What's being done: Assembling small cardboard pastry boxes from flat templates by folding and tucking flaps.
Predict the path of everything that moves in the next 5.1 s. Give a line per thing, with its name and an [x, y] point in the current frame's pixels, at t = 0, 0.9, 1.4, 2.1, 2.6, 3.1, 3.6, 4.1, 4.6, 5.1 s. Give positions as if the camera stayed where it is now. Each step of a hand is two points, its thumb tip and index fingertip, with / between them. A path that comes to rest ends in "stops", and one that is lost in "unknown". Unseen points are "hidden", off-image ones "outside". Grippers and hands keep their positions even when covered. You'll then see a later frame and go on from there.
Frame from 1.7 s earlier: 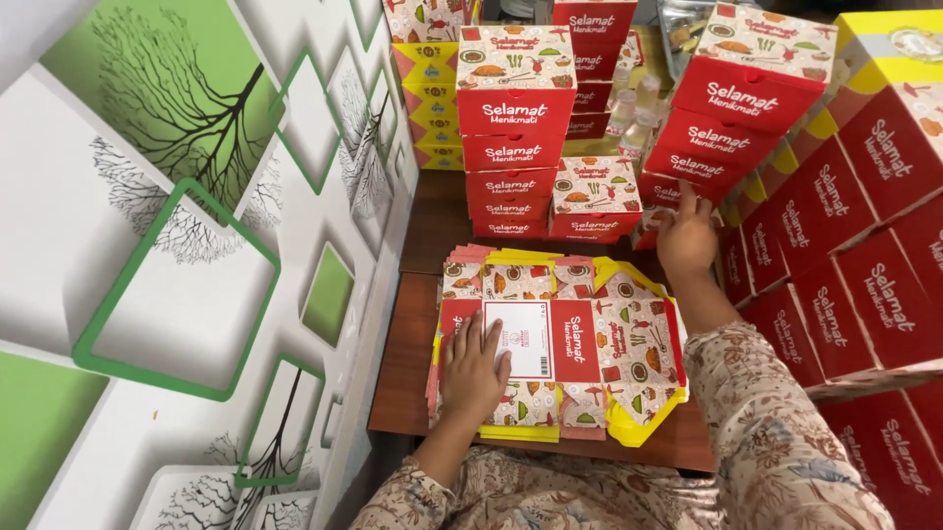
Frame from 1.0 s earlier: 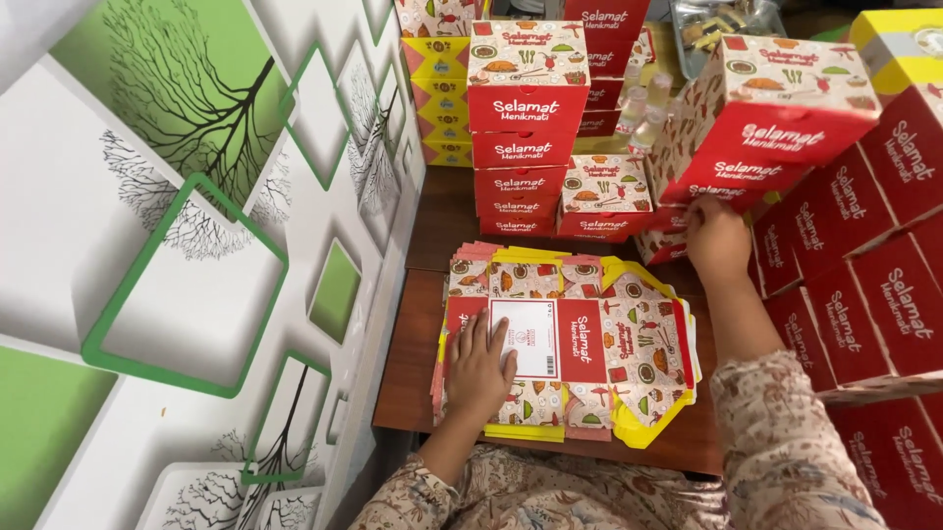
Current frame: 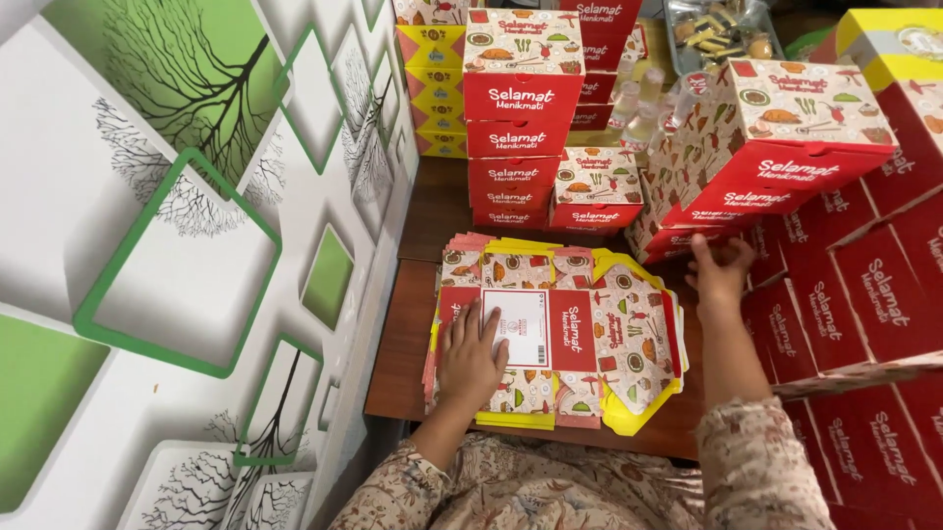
red printed pastry box: [803, 125] [772, 104] [772, 104] [641, 145] [635, 146] [616, 174] [611, 179] [604, 185] stops
red printed pastry box: [751, 191] [720, 169] [720, 169] [720, 169] [720, 169] [720, 169] [720, 169] [720, 169] [739, 143] [740, 129]
red printed pastry box: [712, 215] [694, 206] stops
right hand: [697, 235]/[734, 241] [689, 221]/[774, 221] [668, 122]/[787, 79] [566, 200]/[611, 177] [563, 198]/[597, 181] [630, 197]/[669, 185] [563, 212]/[608, 195] [630, 194]/[659, 177] [772, 180]/[827, 174] [760, 187]/[761, 179]

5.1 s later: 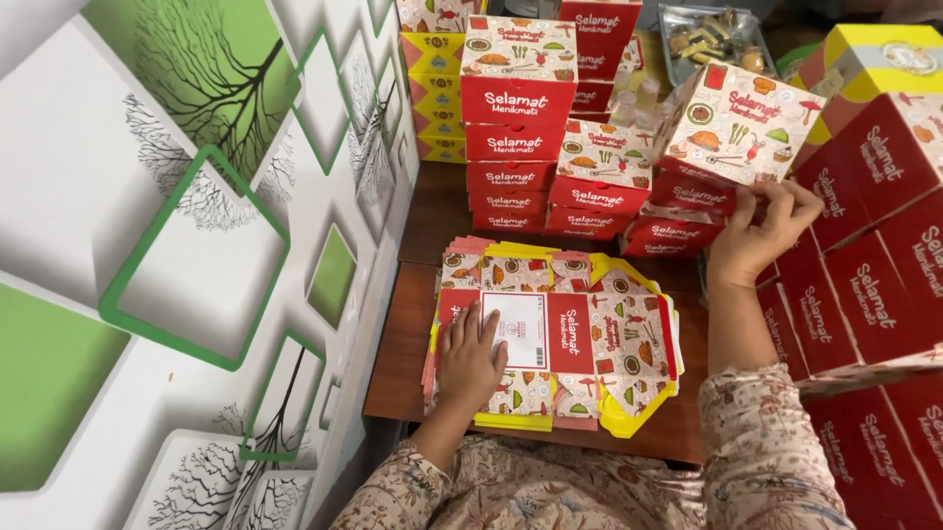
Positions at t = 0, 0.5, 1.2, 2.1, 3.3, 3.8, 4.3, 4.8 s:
red printed pastry box: [737, 132] [630, 132] stops
red printed pastry box template: [556, 333] [556, 333] [556, 333] [549, 340] [553, 327] [551, 313] [559, 324] [617, 333]
left hand: [505, 341]/[496, 310] [504, 343]/[498, 315] [507, 345]/[488, 312] [541, 367]/[506, 321] [487, 292]/[509, 301] [508, 359]/[504, 303] [557, 358]/[549, 317] [571, 393]/[560, 346]
right hand: [754, 191]/[756, 183] [671, 200]/[692, 170] [642, 351]/[663, 339] [625, 358]/[654, 333] [620, 326]/[595, 320] [597, 341]/[582, 314] [576, 379]/[575, 339] [701, 372]/[722, 361]

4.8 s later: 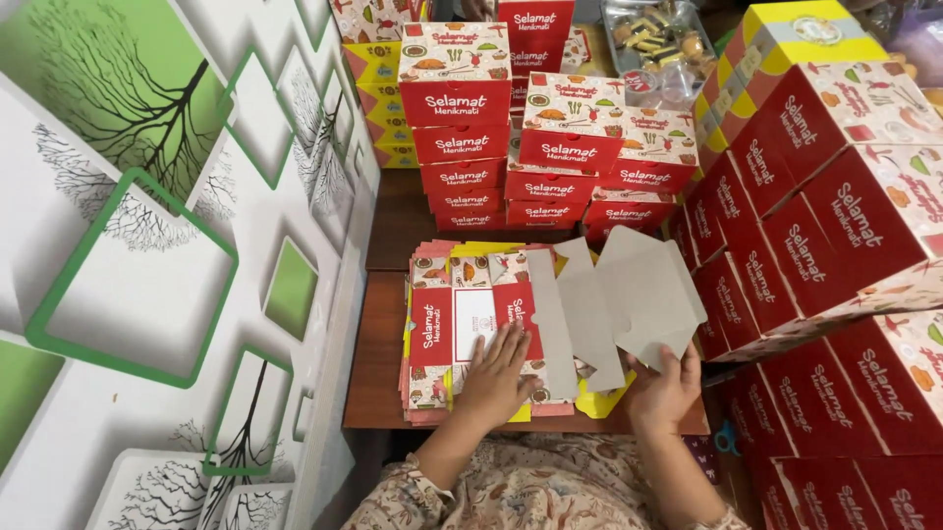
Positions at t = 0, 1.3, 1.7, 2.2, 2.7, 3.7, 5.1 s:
red printed pastry box template: [582, 317] [575, 320] [568, 311] [565, 317] [547, 316] [549, 310] [538, 302]
left hand: [542, 378]/[528, 335] [537, 411]/[523, 337] [505, 386]/[518, 335] [497, 403]/[491, 350] [470, 388]/[479, 350] [512, 407]/[518, 355] [505, 333]/[495, 333]
right hand: [664, 345]/[682, 332] [641, 335]/[657, 303] [626, 350]/[629, 313] [586, 395]/[566, 359] [579, 337]/[589, 332] [591, 339]/[598, 314] [556, 343]/[545, 338]

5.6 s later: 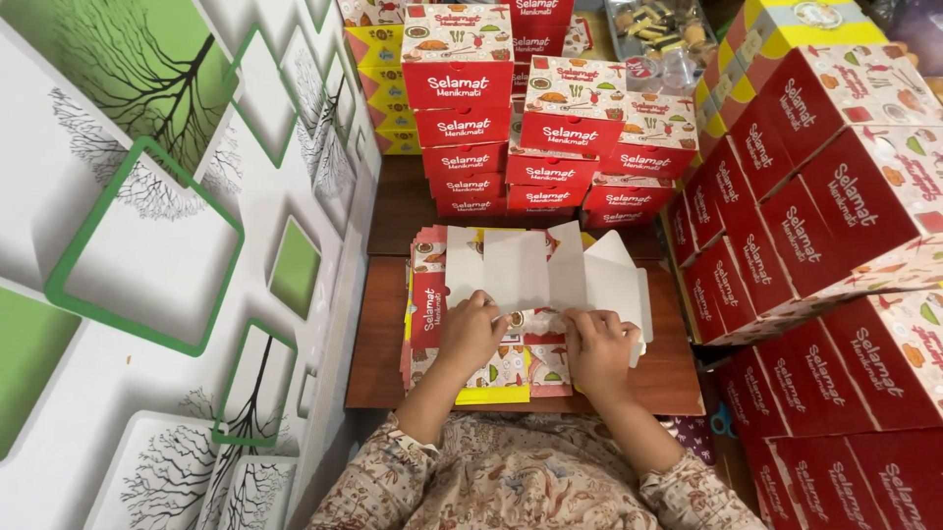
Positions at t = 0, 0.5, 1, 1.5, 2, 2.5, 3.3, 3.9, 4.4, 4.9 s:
red printed pastry box template: [539, 287] [536, 284] [530, 282] [535, 283] [533, 280] [536, 283] [539, 282] [535, 278] [531, 280] [494, 307]
left hand: [507, 322]/[497, 326] [518, 323]/[510, 326] [518, 328]/[511, 327] [515, 336]/[510, 330] [513, 328]/[513, 329] [471, 328]/[483, 309] [508, 318]/[516, 313] [502, 321]/[515, 298] [497, 337]/[508, 328] [497, 301]/[495, 284]
right hand: [574, 323]/[569, 321] [555, 333]/[545, 331] [541, 332]/[531, 330] [557, 327]/[548, 326] [538, 329]/[535, 334] [543, 323]/[541, 318] [544, 319]/[547, 320] [534, 335]/[534, 330] [548, 323]/[553, 309] [520, 375]/[522, 374]

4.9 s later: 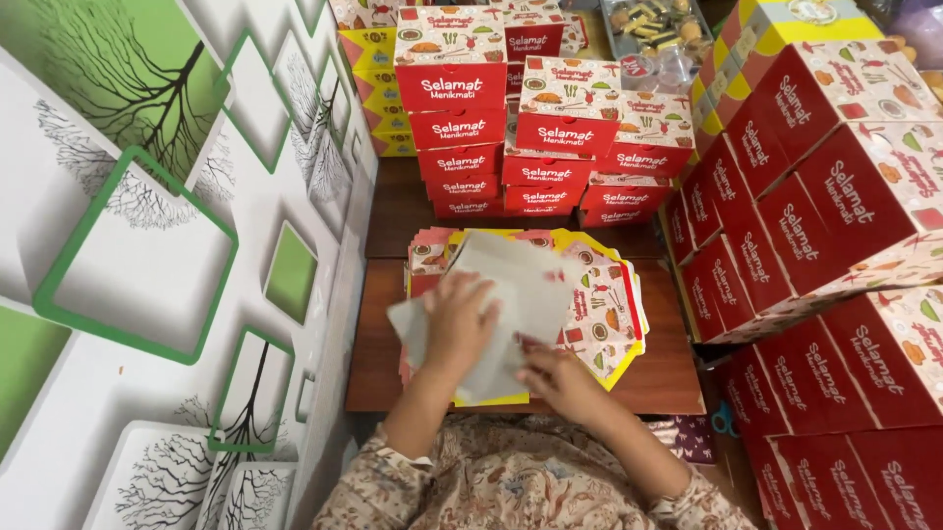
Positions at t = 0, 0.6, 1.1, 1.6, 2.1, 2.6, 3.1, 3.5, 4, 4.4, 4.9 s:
red printed pastry box template: [494, 312] [498, 314] [497, 316] [499, 309] [500, 305] [498, 298] [500, 298] [499, 295] [503, 296] [506, 296] [512, 296]
left hand: [496, 306]/[494, 289] [526, 357]/[538, 336] [515, 396]/[545, 337] [513, 354]/[525, 343] [510, 331]/[510, 326] [520, 336]/[518, 331] [457, 363]/[498, 341] [494, 345]/[497, 344] [504, 338]/[512, 332] [513, 340]/[528, 321] [465, 314]/[449, 292]
right hand: [519, 380]/[522, 378] [589, 336]/[574, 322] [591, 350]/[570, 331] [584, 337]/[583, 334] [584, 340]/[582, 342] [549, 335]/[548, 334] [538, 340]/[536, 328] [533, 333]/[532, 324] [534, 333]/[529, 322] [545, 344]/[540, 312] [601, 299]/[601, 278]

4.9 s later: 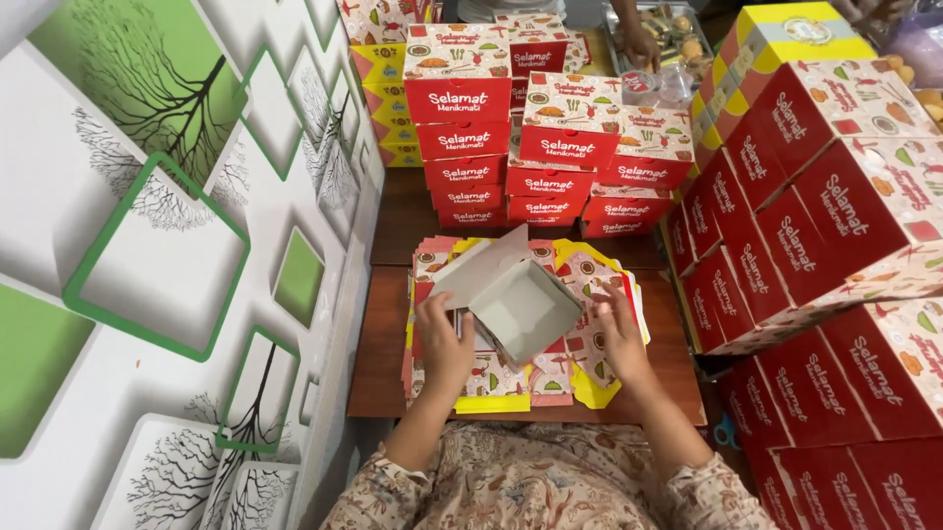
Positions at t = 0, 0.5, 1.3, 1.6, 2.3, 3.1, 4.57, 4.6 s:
red printed pastry box template: [513, 302] [503, 318] [535, 329] [541, 328] [534, 331] [535, 325] [671, 108] [670, 107]
left hand: [467, 319]/[451, 297] [461, 311]/[411, 288] [484, 326]/[488, 319] [487, 352]/[499, 310] [498, 360]/[494, 308] [506, 366]/[506, 330] [494, 353]/[493, 325] [494, 353]/[493, 326]
right hand: [600, 306]/[601, 285] [588, 301]/[579, 292] [603, 317]/[594, 305] [584, 350]/[591, 305] [542, 383]/[560, 318] [565, 372]/[567, 334] [733, 118]/[720, 114] [734, 120]/[718, 113]

